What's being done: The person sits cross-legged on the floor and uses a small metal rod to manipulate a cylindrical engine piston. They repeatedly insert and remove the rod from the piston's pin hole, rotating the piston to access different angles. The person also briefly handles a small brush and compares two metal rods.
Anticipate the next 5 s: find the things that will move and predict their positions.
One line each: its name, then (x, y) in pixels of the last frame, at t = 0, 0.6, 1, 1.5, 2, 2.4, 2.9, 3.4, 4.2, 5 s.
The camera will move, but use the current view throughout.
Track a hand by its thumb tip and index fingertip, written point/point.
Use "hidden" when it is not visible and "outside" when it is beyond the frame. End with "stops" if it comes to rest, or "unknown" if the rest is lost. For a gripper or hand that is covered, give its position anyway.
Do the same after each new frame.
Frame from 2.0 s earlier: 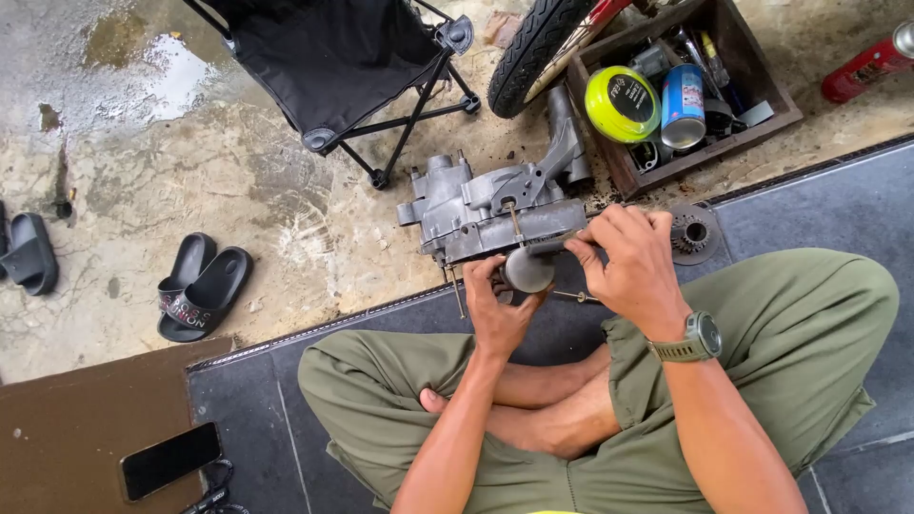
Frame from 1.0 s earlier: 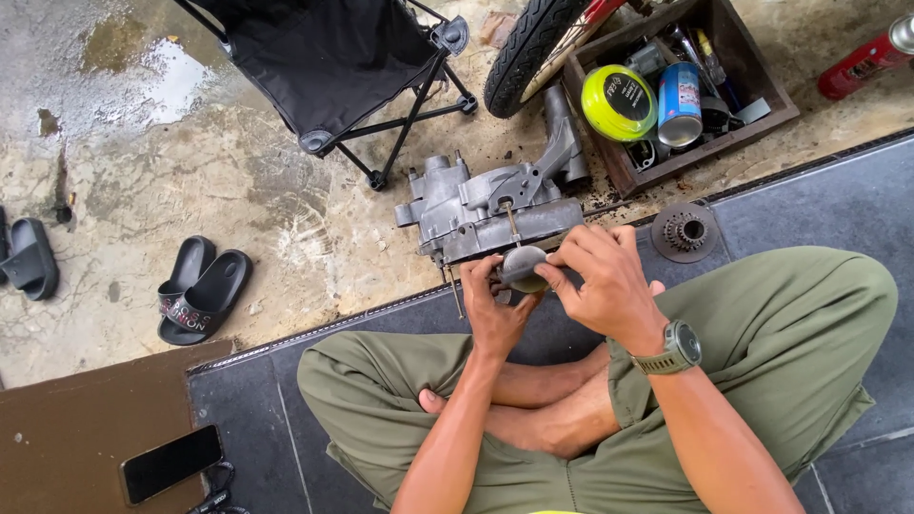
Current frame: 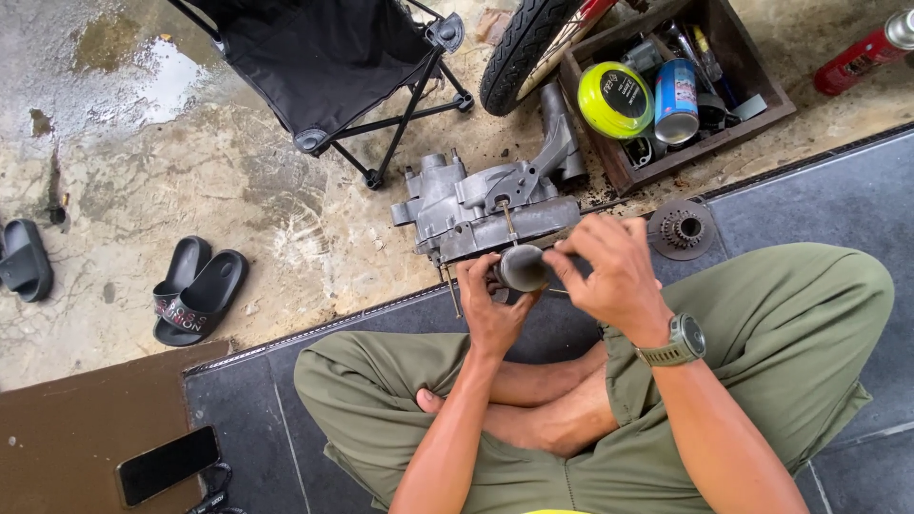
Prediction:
small black wire brush: (550, 250) (562, 236) (557, 236) (549, 252) (554, 240) (552, 252) (554, 241) (548, 245) (551, 242) (551, 254)
right hand: (547, 253)/(559, 256) (564, 239)/(581, 243) (558, 242)/(575, 245) (541, 263)/(557, 264) (556, 249)/(567, 250) (547, 262)/(558, 266) (557, 244)/(572, 247) (549, 250)/(563, 253) (551, 246)/(568, 251) (546, 262)/(557, 267)

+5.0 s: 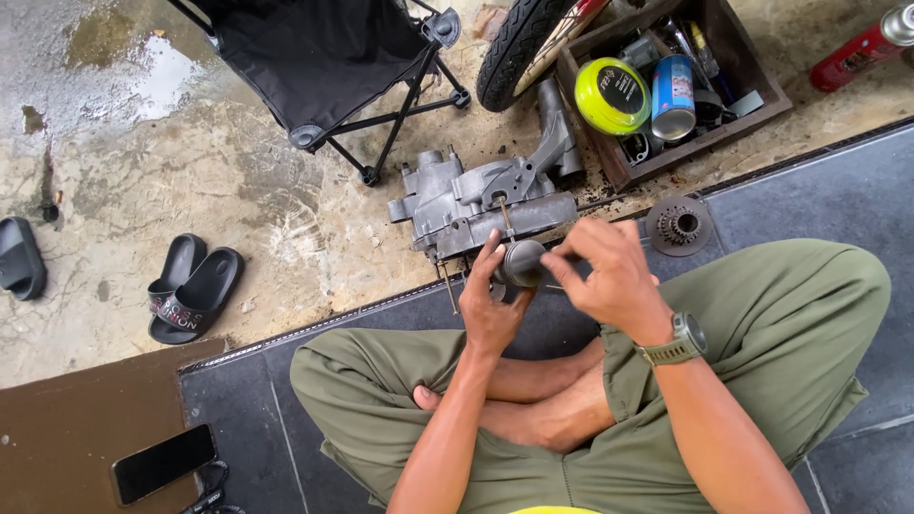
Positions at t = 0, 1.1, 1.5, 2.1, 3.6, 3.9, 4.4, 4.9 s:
small black wire brush: (548, 250) (549, 250) (547, 253) (564, 246) (562, 249) (563, 258) (562, 251) (566, 245)
right hand: (544, 258)/(554, 262) (544, 263)/(557, 264) (542, 269)/(556, 267) (569, 246)/(584, 245) (569, 250)/(583, 249) (571, 251)/(581, 254) (568, 249)/(582, 251) (573, 241)/(585, 245)

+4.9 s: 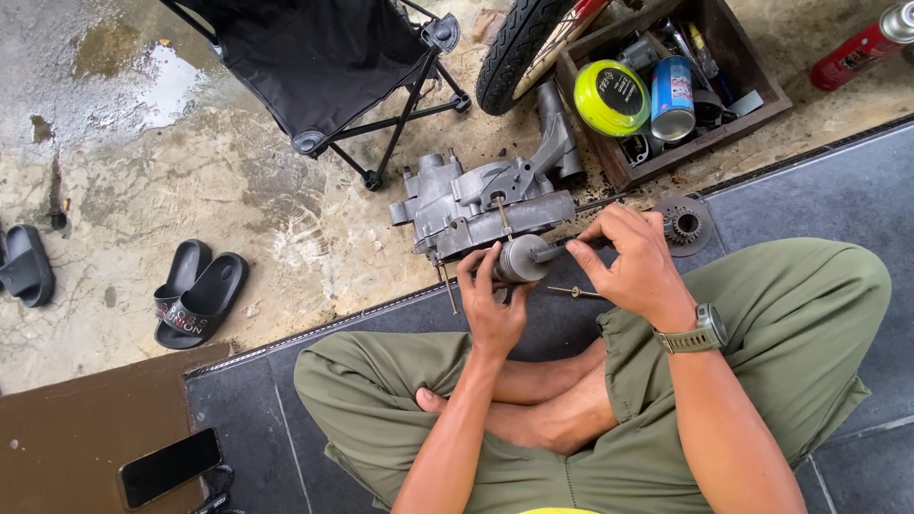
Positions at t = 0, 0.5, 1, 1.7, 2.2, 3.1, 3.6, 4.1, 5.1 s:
cylindrical metal engine piston: (524, 258) (513, 241) (508, 236) (506, 237) (512, 245) (532, 281) (534, 291) (530, 299) (512, 250)
small black wire brush: (566, 247) (560, 243) (551, 236) (558, 233) (560, 226) (558, 235) (551, 246) (546, 256) (559, 238)
left hand: (526, 274)/(493, 243) (529, 258)/(485, 224) (527, 259)/(484, 222) (520, 257)/(481, 221) (522, 263)/(486, 228) (534, 295)/(509, 262) (538, 308)/(510, 272) (535, 318)/(508, 282) (509, 275)/(474, 244)
right hand: (572, 243)/(584, 247) (562, 237)/(572, 241) (558, 226)/(563, 232) (563, 226)/(568, 229) (571, 220)/(567, 228) (542, 232)/(541, 256) (539, 248)/(544, 269) (537, 260)/(544, 280) (548, 244)/(553, 237)

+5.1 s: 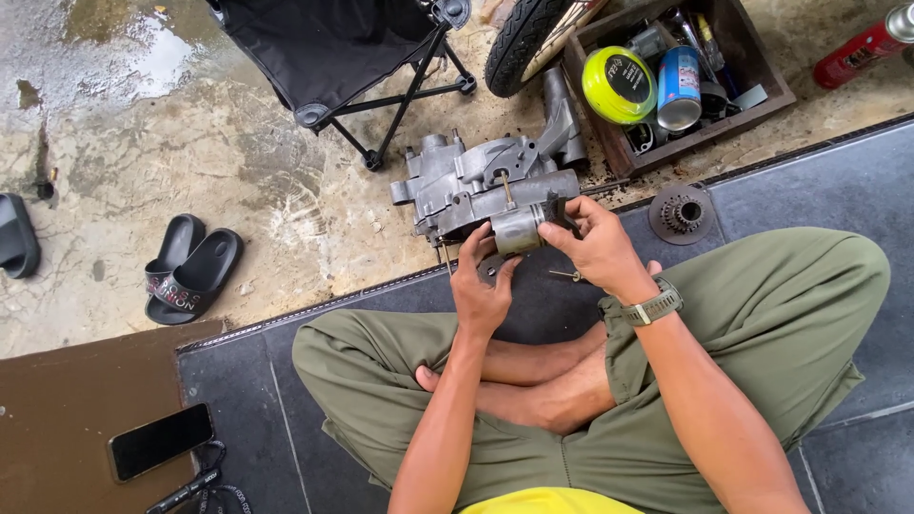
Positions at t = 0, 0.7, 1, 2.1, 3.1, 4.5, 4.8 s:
cylindrical metal engine piston: (518, 230) (521, 247) (525, 263) (480, 266) (475, 261) (513, 294) (534, 296)
small black wire brush: (566, 220) (563, 229) (563, 238) (547, 227) stops
left hand: (515, 255)/(482, 221) (532, 273)/(479, 222) (542, 283)/(503, 238) (483, 293)/(459, 249) (479, 288)/(458, 246) (515, 314)/(491, 265) (532, 313)/(512, 272)
right hand: (554, 225)/(559, 218) (545, 244)/(559, 221) (541, 263)/(550, 228) (518, 228)/(522, 236) stops

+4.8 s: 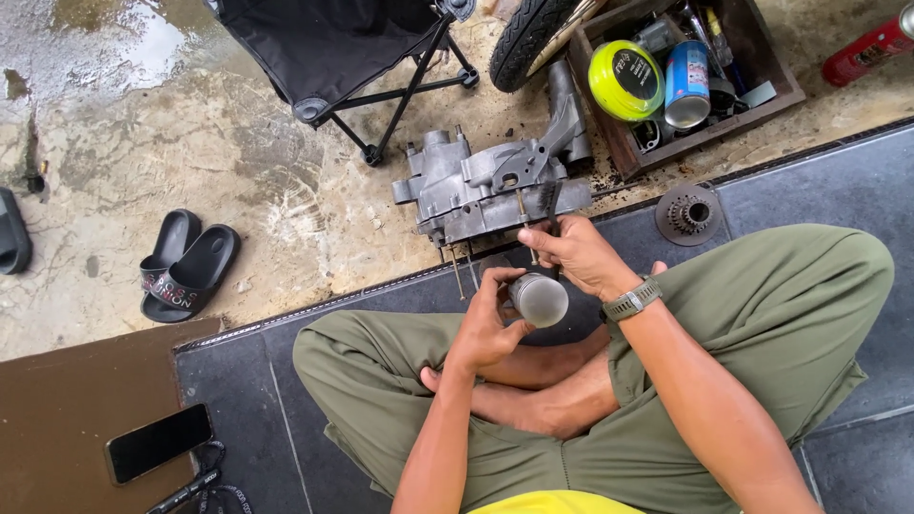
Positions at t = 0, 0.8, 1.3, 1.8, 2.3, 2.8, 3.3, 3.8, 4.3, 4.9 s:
cylindrical metal engine piston: (538, 300) (544, 291) (543, 292) (540, 288) (537, 274) (535, 273) (534, 262) (529, 241) stops
left hand: (536, 318)/(516, 275) (537, 307)/(518, 269) (535, 308)/(518, 270) (540, 306)/(517, 264) (541, 293)/(517, 253) (541, 293)/(517, 254) (539, 283)/(514, 241) (532, 270)/(505, 235) (518, 268)/(504, 234) (515, 261)/(504, 231)
right hand: (520, 231)/(523, 239) (521, 234)/(528, 240) (521, 236)/(525, 237) (524, 231)/(520, 240) (520, 225)/(529, 238) (519, 233)/(526, 237) (543, 223)/(543, 240) (543, 221)/(542, 245) (545, 220)/(552, 246) (551, 222)/(549, 245)

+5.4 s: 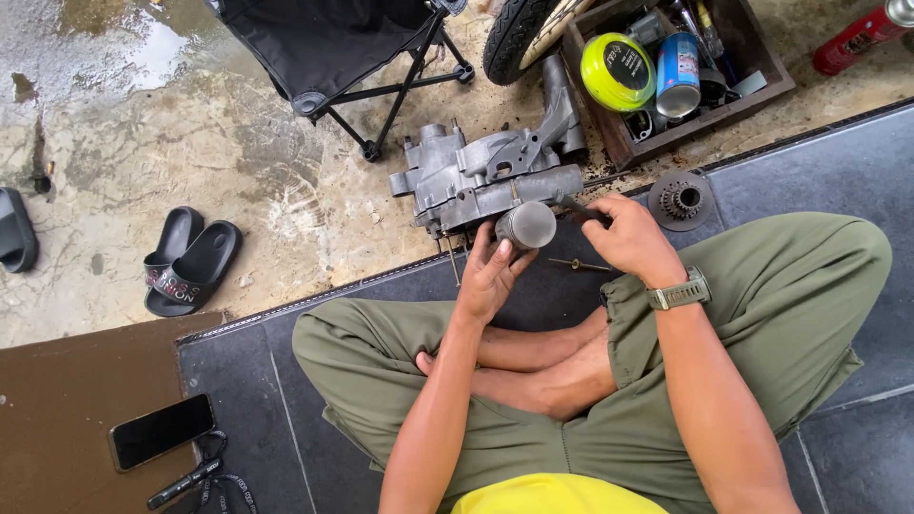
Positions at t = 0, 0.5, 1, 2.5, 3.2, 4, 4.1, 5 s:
cylindrical metal engine piston: (528, 226) (528, 225) (528, 227) (528, 228) (527, 228) (515, 292) (497, 278) (458, 244)
small black wire brush: (586, 213) (586, 239) (633, 234) stops
left hand: (508, 242)/(500, 218) (506, 244)/(504, 215) (502, 240)/(503, 211) (503, 239)/(503, 213) (503, 239)/(503, 217) (480, 285)/(505, 254) (458, 278)/(488, 248) (434, 266)/(442, 221)
right hand: (592, 220)/(579, 212) (602, 247)/(604, 242) (557, 242)/(553, 235) (561, 228)/(551, 229) (551, 210)/(539, 211) (520, 225)/(518, 233) (520, 219)/(520, 234) (523, 217)/(517, 228)

